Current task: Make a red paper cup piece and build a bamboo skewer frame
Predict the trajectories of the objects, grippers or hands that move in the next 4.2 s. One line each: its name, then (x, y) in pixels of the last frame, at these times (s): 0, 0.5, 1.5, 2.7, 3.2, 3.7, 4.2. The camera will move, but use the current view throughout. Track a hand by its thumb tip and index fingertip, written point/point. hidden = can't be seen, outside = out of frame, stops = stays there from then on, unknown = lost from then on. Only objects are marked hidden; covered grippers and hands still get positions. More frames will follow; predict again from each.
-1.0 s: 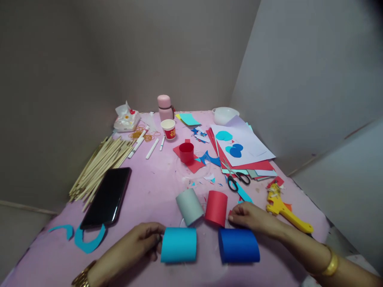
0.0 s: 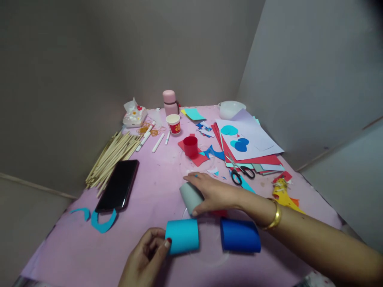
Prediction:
clear plastic plate with four colored paper tubes: (209, 222) (209, 222) (209, 222) (209, 222) (209, 222) (209, 222) (216, 228)
left hand: (169, 239)/(169, 240) (170, 238)/(167, 237) (195, 257)/(196, 231) (191, 243)/(186, 216) unknown
right hand: (194, 218)/(184, 179) (199, 223)/(182, 188) (205, 224)/(187, 188) (226, 193)/(231, 196) (231, 195)/(236, 199) (228, 198)/(235, 204) (233, 196)/(232, 199)

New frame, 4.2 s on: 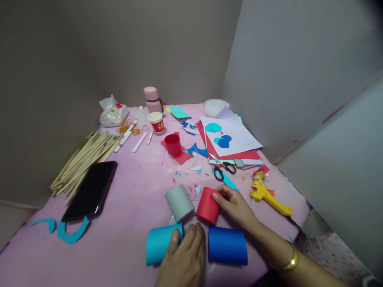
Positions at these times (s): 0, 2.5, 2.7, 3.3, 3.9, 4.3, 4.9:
clear plastic plate with four colored paper tubes: (197, 227) (173, 195) (178, 196) stops
right hand: (213, 194)/(213, 197) (184, 200)/(185, 203) (196, 205)/(198, 201) (197, 192)/(206, 173) (198, 191)/(211, 171) (184, 225)/(187, 212) (179, 245)/(172, 221)

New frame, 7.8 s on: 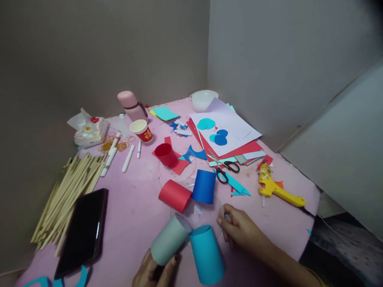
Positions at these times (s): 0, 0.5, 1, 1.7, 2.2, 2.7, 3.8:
clear plastic plate with four colored paper tubes: (192, 218) (192, 220) (194, 220) (192, 218) (192, 220) (192, 221) (192, 225)
right hand: (216, 221)/(221, 224) (216, 221)/(221, 226) (216, 220)/(221, 225) (218, 221)/(221, 226) (216, 219)/(220, 225) (216, 219)/(220, 224) (216, 211)/(208, 200)

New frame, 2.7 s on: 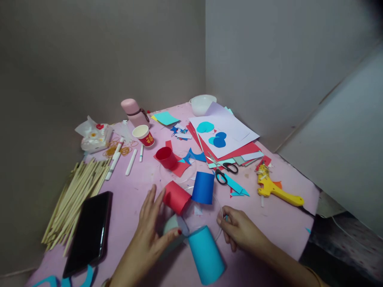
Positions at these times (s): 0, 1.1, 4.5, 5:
clear plastic plate with four colored paper tubes: (191, 219) (191, 222) (115, 189) (114, 184)
left hand: (175, 223)/(165, 192) (180, 246)/(174, 221) unknown
right hand: (216, 219)/(220, 224) (215, 210)/(206, 200) (128, 189)/(129, 189) (160, 225)/(161, 220)

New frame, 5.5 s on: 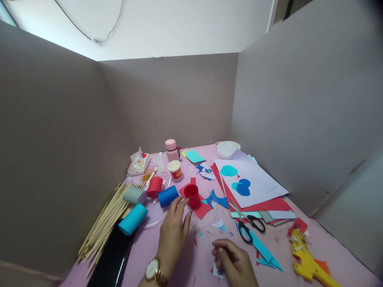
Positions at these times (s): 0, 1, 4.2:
red paper cup piece: (191, 195) hidden outside
red paper strip: (197, 205) (196, 198) outside
right hand: (218, 244)/(211, 248) (194, 214)/(196, 207) (254, 227)/(250, 219)

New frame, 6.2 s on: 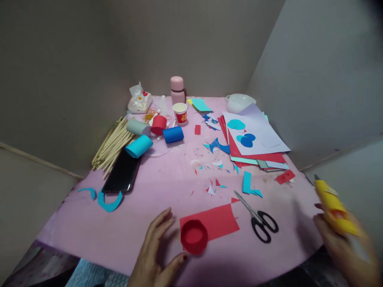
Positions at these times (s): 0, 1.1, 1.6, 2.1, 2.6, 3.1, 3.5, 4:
yellow hot glue gun: hidden hidden hidden hidden (242, 242) (284, 199) (288, 191) (246, 236)
left hand: (178, 249)/(174, 220) (190, 258)/(180, 218) (190, 257)/(186, 215) (196, 254)/(195, 215) (183, 249)/(181, 216) (185, 242)/(180, 213) unknown

